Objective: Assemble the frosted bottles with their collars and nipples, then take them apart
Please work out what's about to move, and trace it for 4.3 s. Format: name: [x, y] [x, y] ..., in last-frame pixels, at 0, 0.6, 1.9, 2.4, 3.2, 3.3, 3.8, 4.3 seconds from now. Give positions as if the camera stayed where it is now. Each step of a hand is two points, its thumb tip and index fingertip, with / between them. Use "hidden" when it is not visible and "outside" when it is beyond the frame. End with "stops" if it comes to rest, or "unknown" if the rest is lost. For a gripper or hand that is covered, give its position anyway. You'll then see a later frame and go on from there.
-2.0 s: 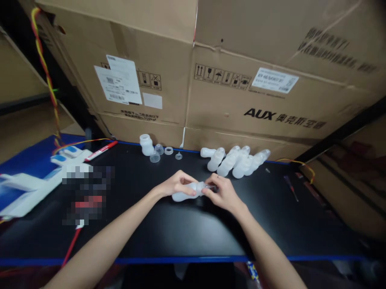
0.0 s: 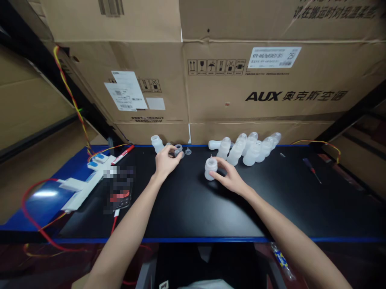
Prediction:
frosted baby bottle: [210, 169] [214, 165] [217, 159] [222, 153] stops
clear dome cap: [171, 153] [202, 161] [222, 148] [226, 143] stops
frosted collar ring: [179, 148] [179, 148] [181, 153] [185, 149] [192, 152] [196, 155] [211, 168] [211, 169]
clear silicone nipple: [188, 151] [188, 151] [188, 151] [188, 151] [193, 151] [197, 154] [211, 167] [212, 169]
left hand: [182, 153]/[178, 151] [202, 165]/[201, 159] [183, 156]/[183, 155] [186, 152]/[186, 150] [191, 150]/[192, 151] [195, 153]/[196, 154] [210, 166]/[209, 168] [208, 162]/[202, 173]
right hand: [210, 172]/[210, 159] [209, 174]/[212, 160] [218, 166]/[225, 163] [218, 175]/[225, 180] [217, 174]/[223, 182] [213, 174]/[217, 180] [210, 175]/[210, 165] [209, 176]/[209, 163]

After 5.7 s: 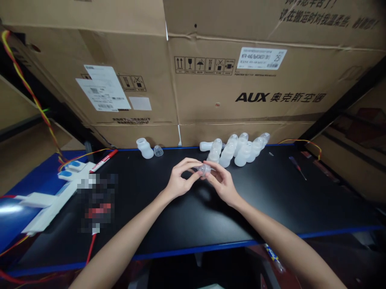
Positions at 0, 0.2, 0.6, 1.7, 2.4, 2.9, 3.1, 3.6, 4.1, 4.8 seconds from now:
frosted baby bottle: [145, 149] [145, 149] [145, 149] [145, 149] [141, 146] [191, 172] [197, 178] [197, 180] [193, 180] [198, 188]
frosted collar ring: [204, 170] [204, 171] [204, 172] [207, 179] [198, 178] [210, 168] [204, 174] [204, 178] [200, 179] [206, 187]
clear silicone nipple: [205, 169] [204, 170] [205, 172] [207, 178] [192, 177] [211, 165] [206, 173] [206, 177] hidden hidden
left hand: [201, 172]/[203, 167] [200, 169]/[202, 168] [200, 172]/[203, 165] [206, 179]/[206, 168] [150, 147]/[137, 142] [197, 178]/[197, 168] [205, 185]/[205, 172] [207, 190]/[206, 181] [201, 190]/[201, 183] [203, 198]/[201, 192]
right hand: [205, 175]/[203, 163] [202, 177]/[202, 164] [206, 172]/[204, 166] [205, 176]/[206, 175] [203, 175]/[196, 172] [209, 175]/[218, 170] [205, 181]/[213, 172] [202, 187]/[205, 168] [207, 182]/[202, 172] [200, 192]/[204, 186]

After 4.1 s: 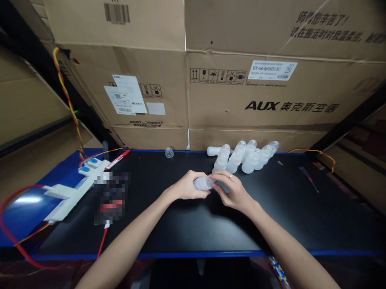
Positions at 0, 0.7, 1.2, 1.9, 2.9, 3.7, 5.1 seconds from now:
frosted baby bottle: [201, 184] [205, 192] [208, 190] [210, 183] [212, 178] [214, 187] [207, 163]
clear dome cap: [169, 153] [169, 153] [169, 153] [170, 154] [201, 164] [202, 167] [208, 155]
frosted collar ring: [208, 183] [214, 191] [216, 188] [218, 174] [203, 169] [204, 172] hidden
left hand: [208, 194]/[208, 187] [210, 202]/[208, 196] [212, 186]/[213, 185] [176, 157]/[171, 146] [202, 170]/[202, 160] [203, 177]/[207, 172] [203, 171]/[202, 161]
right hand: [215, 186]/[210, 176] [207, 195]/[212, 190] [211, 184]/[217, 188] [216, 177]/[218, 168] [209, 184]/[217, 165] [215, 181]/[205, 167] [206, 183]/[203, 176]

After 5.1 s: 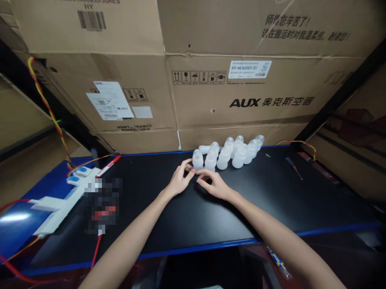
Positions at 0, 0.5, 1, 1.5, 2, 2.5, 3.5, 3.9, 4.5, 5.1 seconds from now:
frosted baby bottle: [198, 161] [206, 158] stops
clear dome cap: [197, 153] [207, 149] stops
left hand: [194, 170]/[193, 160] [196, 171]/[199, 166] [197, 174]/[200, 169] [198, 174]/[200, 168] [213, 222]/[219, 186] [204, 182]/[200, 164] [205, 189]/[207, 177] [203, 184]/[205, 182] [207, 189]/[209, 185] [206, 159]/[201, 152]
right hand: [198, 181]/[195, 175] [198, 177]/[196, 170] [200, 174]/[198, 168] [200, 174]/[199, 166] [202, 204]/[190, 176] [214, 164]/[193, 166] [199, 193]/[186, 186] [194, 209]/[192, 206] [195, 204]/[199, 204] [197, 190]/[196, 191]

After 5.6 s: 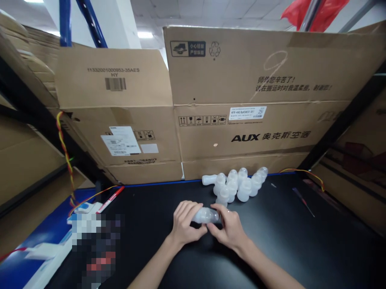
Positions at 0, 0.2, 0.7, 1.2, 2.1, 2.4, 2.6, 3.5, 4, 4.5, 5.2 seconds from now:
frosted baby bottle: [201, 215] [202, 219] [190, 216] [187, 204] [202, 220] [198, 216] [200, 219] [168, 194] [143, 191] stops
clear dome cap: [214, 217] [216, 218] [204, 216] [204, 222] hidden hidden hidden hidden [205, 223] [197, 211] [158, 192]
frosted collar ring: hidden hidden hidden [194, 202] [208, 219] [203, 217] [206, 219] [201, 224] [207, 218] [211, 210] [205, 217]
clear silicone nipple: hidden hidden hidden [198, 200] [213, 217] [213, 218] [213, 218] [208, 222] [214, 214] [218, 208] [211, 215]
left hand: [204, 221]/[205, 206] [205, 224]/[209, 207] [198, 223]/[199, 210] [194, 209]/[192, 198] [207, 223]/[208, 202] [206, 220]/[203, 201] [207, 220]/[205, 208] [176, 193]/[173, 189] [154, 185]/[132, 181] [201, 211]/[203, 205] [205, 222]/[203, 201]
right hand: [208, 221]/[211, 207] [208, 219]/[209, 212] [211, 220]/[202, 215] [205, 226]/[203, 213] [206, 224]/[204, 213] [207, 227]/[203, 213] [206, 222]/[205, 212] [203, 229]/[202, 218] [212, 218]/[210, 211] [219, 210]/[214, 203] [212, 214]/[208, 213]

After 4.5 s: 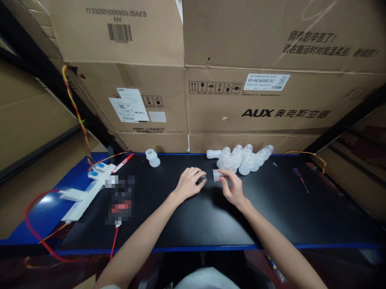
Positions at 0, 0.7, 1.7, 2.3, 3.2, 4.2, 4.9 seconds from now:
frosted baby bottle: [213, 154] [213, 154] [213, 154] [213, 154] [202, 156] [190, 158] [192, 171]
clear dome cap: [201, 178] [165, 161] stops
frosted collar ring: [216, 175] [209, 181] [176, 164] [173, 160] [173, 159] [173, 159] hidden
clear silicone nipple: [221, 176] [213, 182] [199, 180] [186, 158] [185, 160] hidden hidden
left hand: [204, 179]/[206, 174] [208, 186]/[208, 169] [181, 164]/[176, 162] [177, 164]/[175, 156] [189, 165]/[189, 160] [187, 166]/[186, 157] [186, 164]/[183, 161]
right hand: [222, 177]/[218, 172] [215, 181]/[211, 180] [200, 182]/[199, 179] [187, 159]/[187, 153] [198, 158]/[196, 149] [190, 147]/[195, 152] [191, 177]/[192, 166]

